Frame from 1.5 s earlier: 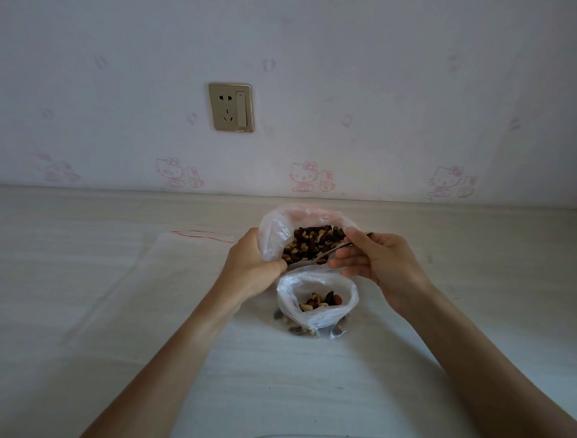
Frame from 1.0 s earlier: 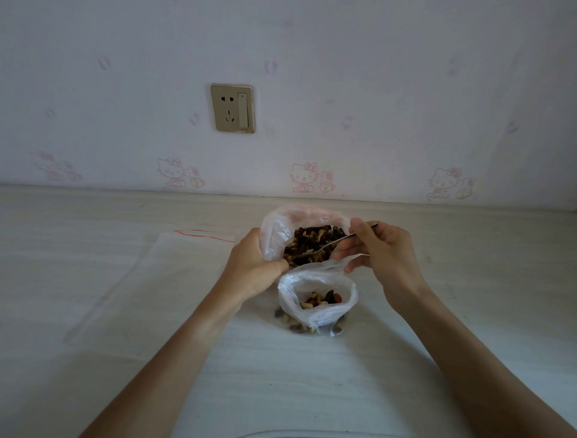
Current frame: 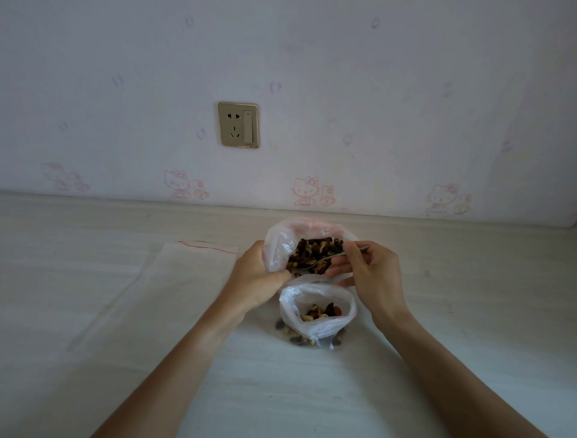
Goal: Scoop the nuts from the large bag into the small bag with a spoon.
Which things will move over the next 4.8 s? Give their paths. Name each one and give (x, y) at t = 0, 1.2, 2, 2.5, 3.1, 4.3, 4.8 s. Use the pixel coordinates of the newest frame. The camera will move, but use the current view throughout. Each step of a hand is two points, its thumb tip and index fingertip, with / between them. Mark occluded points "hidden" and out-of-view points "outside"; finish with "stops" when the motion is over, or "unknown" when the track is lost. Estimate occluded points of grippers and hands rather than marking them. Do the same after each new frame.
metal spoon: (332, 257) (362, 247) (342, 293) (350, 243) (344, 243) (348, 240) (368, 256)
left hand: (291, 273)/(286, 253) (282, 254)/(270, 255) (283, 290)/(280, 305) (302, 218)/(288, 203) (307, 224)/(304, 218) (304, 220)/(301, 210) (298, 255)/(289, 264)
right hand: (349, 243)/(339, 252) (392, 235)/(377, 244) (368, 279)/(352, 285) (376, 228)/(364, 237) (356, 226)/(351, 238) (371, 233)/(358, 238) (405, 238)/(388, 250)

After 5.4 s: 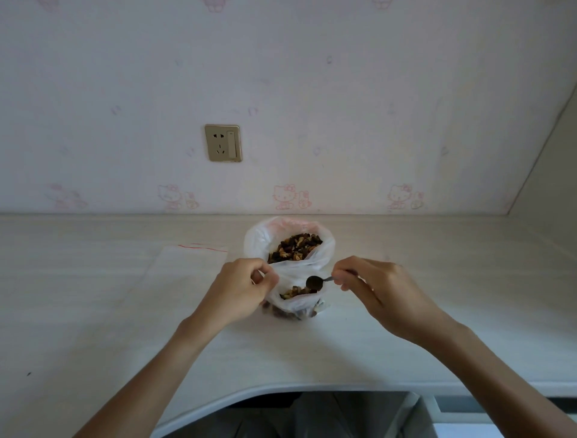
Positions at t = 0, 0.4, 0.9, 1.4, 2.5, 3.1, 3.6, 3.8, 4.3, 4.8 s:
metal spoon: (329, 279) (327, 272) (325, 245) (314, 243) (313, 250) (324, 232) (325, 268) (317, 269) (317, 259) (321, 238)
left hand: (276, 274)/(276, 283) (272, 269)/(270, 279) (268, 239)/(242, 239) (270, 244)/(258, 255) (267, 237)/(266, 248) (263, 234)/(257, 229) (272, 271)/(271, 279) (277, 268)/(276, 277) (270, 270)/(267, 279) (261, 234)/(235, 228)
right hand: (342, 270)/(337, 277) (341, 260)/(337, 267) (350, 229)/(339, 239) (326, 223)/(319, 237) (332, 244)/(319, 250) (350, 222)/(334, 230) (356, 246)/(342, 260) (340, 249)/(327, 260) (345, 238)/(328, 248) (342, 217)/(333, 231)

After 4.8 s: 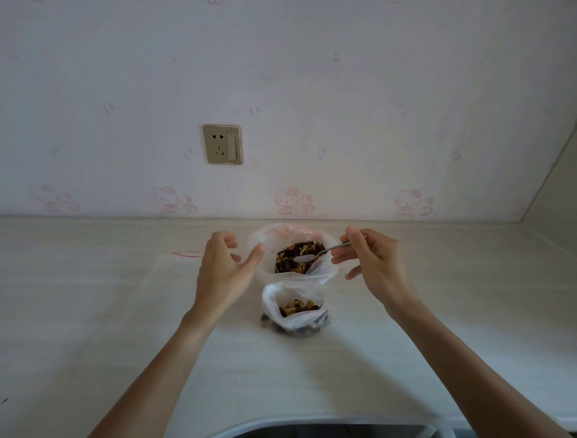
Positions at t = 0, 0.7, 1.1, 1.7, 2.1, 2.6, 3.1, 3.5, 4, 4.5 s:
metal spoon: (328, 250) (314, 257) (321, 259) (321, 257) (332, 238) (343, 281) (334, 298) (333, 287) (327, 255) (318, 249)
left hand: (262, 244)/(234, 236) (272, 258)/(267, 264) (276, 256)/(270, 262) (276, 239)/(262, 258) (277, 236)/(265, 229) (276, 270)/(259, 303) (281, 285)/(283, 298) (278, 284)/(271, 292) (286, 231)/(271, 208) (284, 226)/(286, 234)
right hand: (351, 228)/(341, 243) (326, 238)/(319, 251) (337, 245)/(328, 253) (346, 247)/(332, 256) (361, 228)/(345, 237) (378, 259)/(361, 274) (345, 302)/(344, 301) (366, 271)/(349, 280) (354, 237)/(341, 250) (321, 239)/(316, 246)

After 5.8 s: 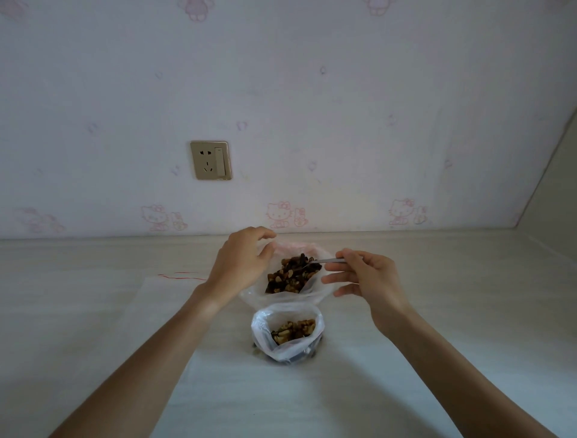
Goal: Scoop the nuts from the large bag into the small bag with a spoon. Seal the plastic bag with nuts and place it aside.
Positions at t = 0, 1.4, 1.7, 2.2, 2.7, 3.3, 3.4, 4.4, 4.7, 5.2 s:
metal spoon: (325, 261) (300, 337) (324, 282) (310, 294) (306, 303) stops
small clear zip bag with nuts: (288, 333) (287, 332) (288, 330) (289, 331) (291, 332) (289, 329) (288, 327) (288, 328) (289, 329) (289, 311)
large white plastic bag of nuts: (288, 273) (276, 305) stops
left hand: (272, 242)/(274, 232) (260, 307)/(261, 323) (262, 309)/(265, 326) (258, 306)/(262, 323) (262, 316)/(273, 327) (257, 331)/(263, 316) (247, 320)/(259, 309) (261, 313)/(248, 321) (247, 307)/(241, 310) (260, 289)/(269, 298)
right hand: (346, 251)/(334, 258) (339, 304)/(321, 304) (362, 262)/(349, 269) (340, 275)/(336, 278) (326, 310)/(320, 326) (330, 309)/(325, 311) (324, 308)/(320, 306) (318, 312)/(331, 325) (320, 303)/(328, 305) (322, 294)/(307, 291)

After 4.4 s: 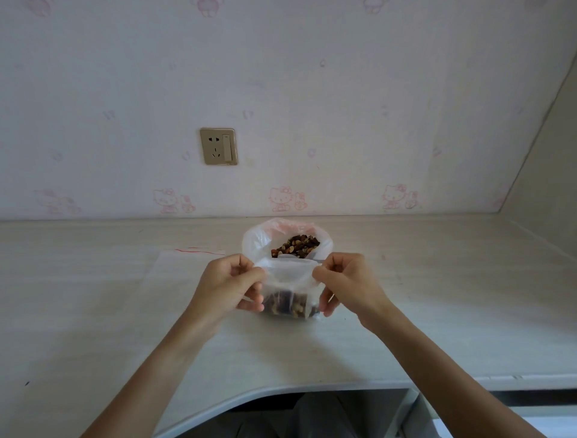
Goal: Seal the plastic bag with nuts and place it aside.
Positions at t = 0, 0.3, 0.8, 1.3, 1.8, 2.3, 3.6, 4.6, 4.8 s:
small clear zip bag with nuts: (290, 289) (291, 290) (292, 272) (292, 280) (288, 277) (293, 275) (296, 274) (300, 283) (301, 282)
left hand: (267, 275)/(257, 280) (255, 271)/(250, 273) (268, 250)/(275, 260) (248, 260)/(254, 257) (275, 245)/(275, 259) (255, 243)/(271, 237) (261, 246)/(267, 251) (286, 297)/(282, 253) (283, 280)/(285, 288)
right hand: (317, 276)/(327, 286) (319, 268)/(325, 270) (320, 257)/(307, 255) (318, 267)/(315, 256) (308, 252)/(305, 263) (332, 243)/(328, 240) (322, 240)/(324, 234) (323, 261)/(331, 231) (307, 291)/(307, 270)

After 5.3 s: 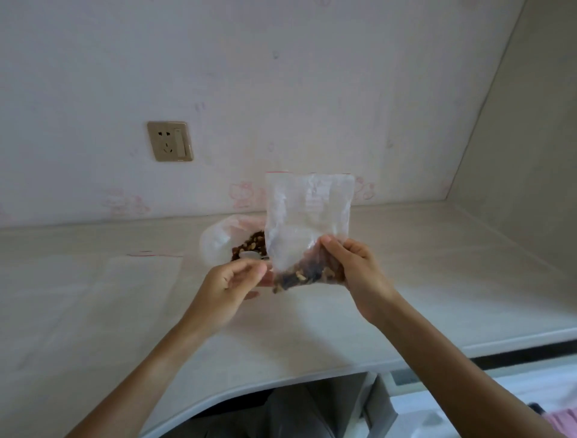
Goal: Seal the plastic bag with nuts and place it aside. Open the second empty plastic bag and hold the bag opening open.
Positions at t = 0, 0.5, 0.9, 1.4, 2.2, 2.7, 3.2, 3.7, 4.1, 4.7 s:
small clear zip bag with nuts: (308, 235) (345, 203) (341, 216) (350, 227) stops
empty clear zip bag with red stripe: (122, 303) (122, 303) (122, 303) (122, 303) (132, 296) (196, 239) (254, 249) (248, 251) (247, 249) (253, 240)
left hand: (261, 267)/(272, 267) (292, 303)/(300, 291) (293, 304)/(301, 293) (273, 289)/(278, 281) (116, 286)/(119, 285) (165, 228)/(169, 226) (220, 201)/(210, 202) (226, 223)/(225, 221) (204, 210)/(190, 221) (222, 222)/(229, 222)
right hand: (323, 239)/(310, 254) (357, 204)/(349, 213) (359, 203)/(354, 218) (315, 240)/(310, 246) (252, 312)/(249, 309) (239, 245)/(235, 241) (281, 222)/(264, 224) (259, 212)/(255, 224) (288, 216)/(297, 219) (289, 211)/(287, 213)

